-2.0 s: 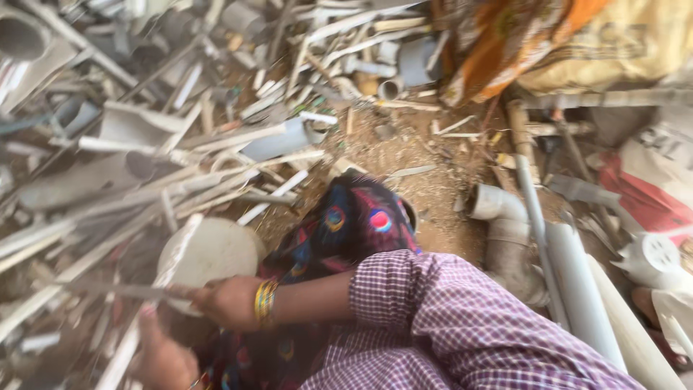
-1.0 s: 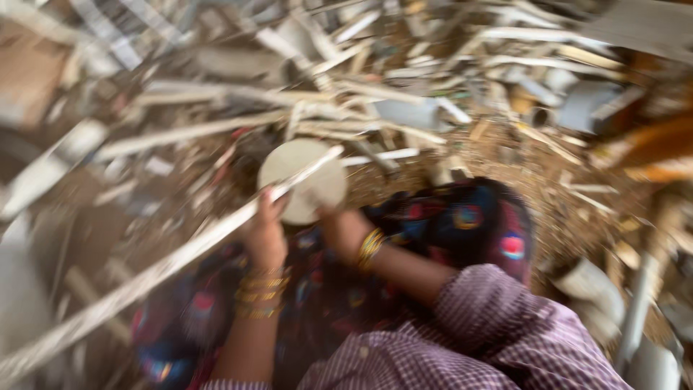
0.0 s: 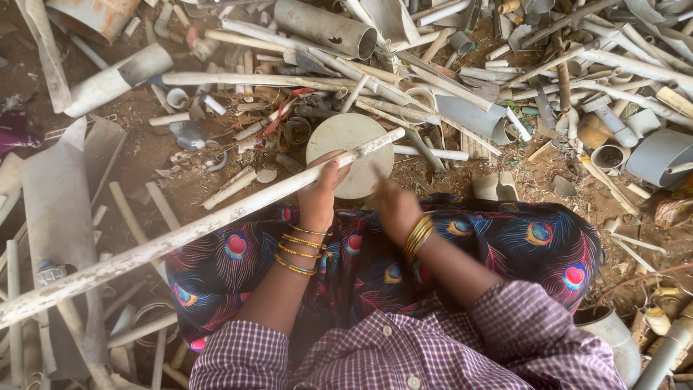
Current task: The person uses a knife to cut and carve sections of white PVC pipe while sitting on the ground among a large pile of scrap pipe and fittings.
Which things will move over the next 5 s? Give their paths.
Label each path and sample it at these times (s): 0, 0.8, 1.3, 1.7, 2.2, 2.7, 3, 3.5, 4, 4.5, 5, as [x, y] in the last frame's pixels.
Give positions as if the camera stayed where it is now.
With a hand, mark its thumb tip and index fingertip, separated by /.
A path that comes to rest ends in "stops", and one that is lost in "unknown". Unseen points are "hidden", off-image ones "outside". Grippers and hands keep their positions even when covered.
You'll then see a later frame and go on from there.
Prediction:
long thin white PVC pipe: [195, 230] [194, 237] [152, 249] [110, 245] [85, 257] [96, 241] [144, 228] [120, 262] [104, 234] [192, 240] [202, 223]
knife with green handle: [376, 171] [360, 182] [378, 162] [368, 173] [387, 165] [381, 161] [392, 163] [390, 152] [374, 174] [396, 156] [353, 182]
left hand: [335, 162]/[341, 155] [343, 165]/[347, 155] [347, 162]/[353, 159] [352, 155]/[360, 160] [350, 154]/[358, 161] [350, 154]/[356, 157] [346, 155]/[352, 153] [347, 153]/[352, 151] [351, 152]/[355, 154] [329, 166]/[337, 159] [322, 162]/[333, 159]
right hand: [375, 194]/[372, 166] [371, 191]/[367, 165] [383, 190]/[380, 173] [378, 191]/[379, 189] [390, 196]/[390, 190] [390, 186]/[390, 192] [395, 193]/[396, 192] [394, 190]/[394, 195] [386, 195]/[388, 183] [391, 196]/[393, 191] [378, 205]/[375, 175]

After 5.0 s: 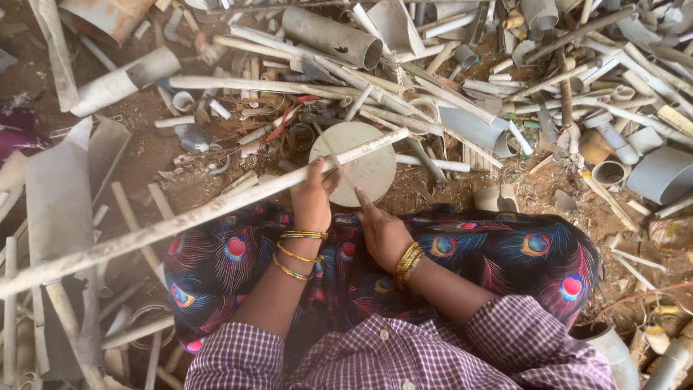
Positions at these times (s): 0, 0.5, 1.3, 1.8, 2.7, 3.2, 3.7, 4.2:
long thin white PVC pipe: [198, 216] [202, 219] [205, 213] [210, 207] [205, 220] [215, 214] [216, 218] [216, 223]
knife with green handle: [350, 182] [383, 149] [365, 175] [359, 179] [403, 134] [374, 180] [376, 175] [385, 151]
right hand: [374, 205]/[371, 176] [380, 200]/[384, 178] [371, 199]/[376, 168] [372, 201]/[375, 168] [393, 188]/[395, 172] [383, 195]/[386, 174] [376, 200]/[383, 161] [377, 198]/[379, 171]

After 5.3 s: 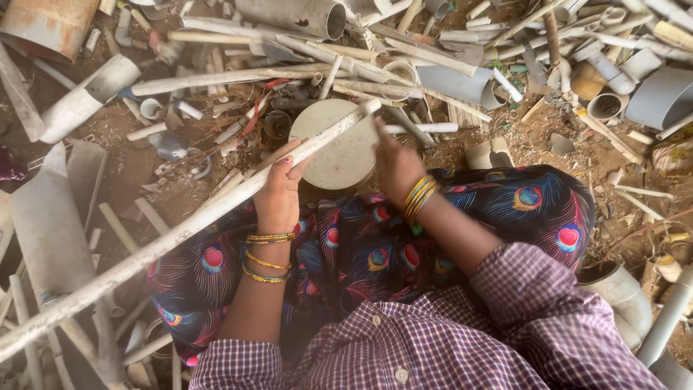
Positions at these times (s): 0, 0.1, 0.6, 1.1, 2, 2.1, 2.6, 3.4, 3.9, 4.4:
long thin white PVC pipe: [187, 229] [190, 218] [185, 226] [166, 238] [179, 221] [180, 219] [176, 225] [190, 174] [247, 115] [309, 108]
knife with green handle: [377, 119] [346, 157] [353, 156] [383, 114] [351, 154] [318, 157] [365, 128] [410, 119] [409, 130] [380, 168]
left hand: [285, 160]/[296, 144] [282, 157]/[295, 144] [279, 158]/[291, 146] [283, 158]/[296, 148] [276, 156]/[293, 151] [274, 156]/[292, 152] [267, 155]/[284, 150] [273, 158]/[294, 154] [346, 170]/[349, 152] [357, 179]/[343, 150]
right hand: [370, 163]/[370, 140] [358, 177]/[354, 139] [355, 180]/[357, 154] [386, 171]/[384, 158] [361, 174]/[358, 141] [353, 180]/[347, 147] [370, 159]/[367, 140] [424, 138]/[386, 130] [400, 163]/[383, 139] [359, 197]/[353, 174]

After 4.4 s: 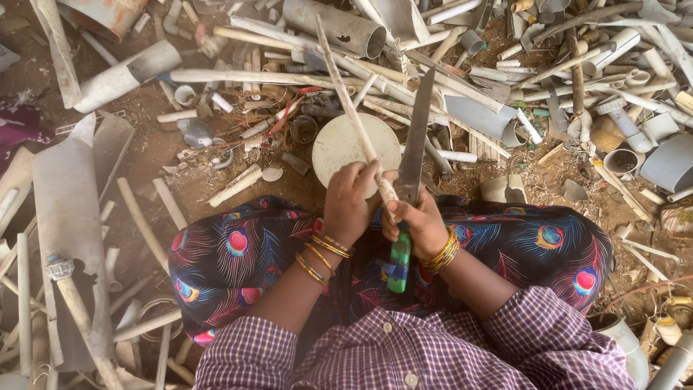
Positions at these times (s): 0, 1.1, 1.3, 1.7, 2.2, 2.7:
long thin white PVC pipe: [352, 114] [347, 136] stops
knife with green handle: [410, 179] [348, 198] [354, 210] [337, 234] [330, 226] [333, 227]
left hand: [385, 187]/[376, 158] [349, 187]/[340, 159] [346, 190]/[339, 160] [345, 186]/[339, 157] [338, 182]/[319, 149] [342, 178]/[329, 152]
right hand: [388, 203]/[383, 181] [376, 244]/[369, 206] [377, 246]/[365, 210] [372, 254]/[354, 224] [367, 249]/[355, 225] [364, 249]/[360, 237]

